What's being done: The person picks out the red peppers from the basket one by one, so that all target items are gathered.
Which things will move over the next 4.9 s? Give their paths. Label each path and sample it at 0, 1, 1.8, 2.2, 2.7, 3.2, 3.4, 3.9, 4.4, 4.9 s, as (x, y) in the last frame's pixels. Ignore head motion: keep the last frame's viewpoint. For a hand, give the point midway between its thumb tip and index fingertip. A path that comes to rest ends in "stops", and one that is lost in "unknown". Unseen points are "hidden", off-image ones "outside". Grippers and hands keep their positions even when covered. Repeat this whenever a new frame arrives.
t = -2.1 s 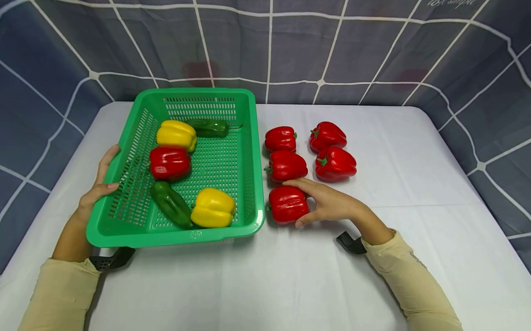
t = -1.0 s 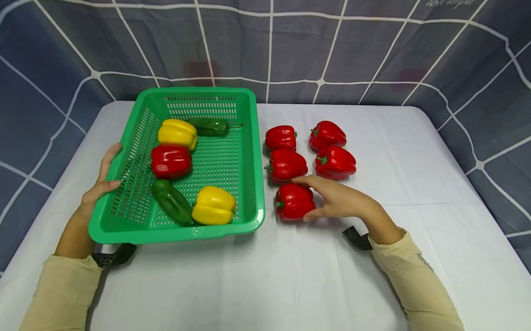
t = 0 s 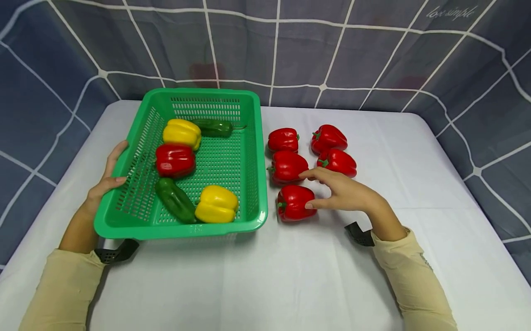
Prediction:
red bell pepper: (176, 161) (176, 161) (176, 161) (176, 161) (174, 160) (174, 161) (173, 162) (172, 161) (169, 159) (170, 146)
right hand: (302, 193) (258, 136) (169, 118) (161, 139) (170, 157) (172, 159) (170, 161) (168, 159) (166, 155) (166, 142)

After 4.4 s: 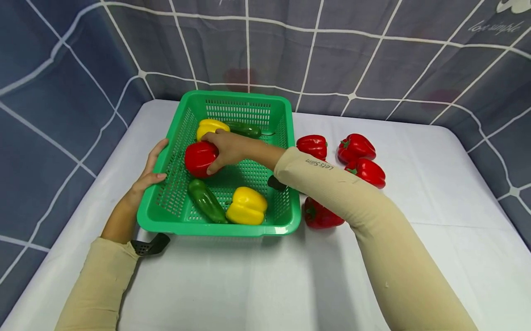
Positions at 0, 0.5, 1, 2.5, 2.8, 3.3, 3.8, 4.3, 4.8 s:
red bell pepper: (202, 159) (206, 147) (229, 134) (297, 130) (311, 134) (334, 143) (358, 160) (373, 184) (375, 209)
right hand: (201, 155) (205, 143) (227, 131) (298, 127) (313, 131) (337, 141) (360, 157) (378, 184) (378, 210)

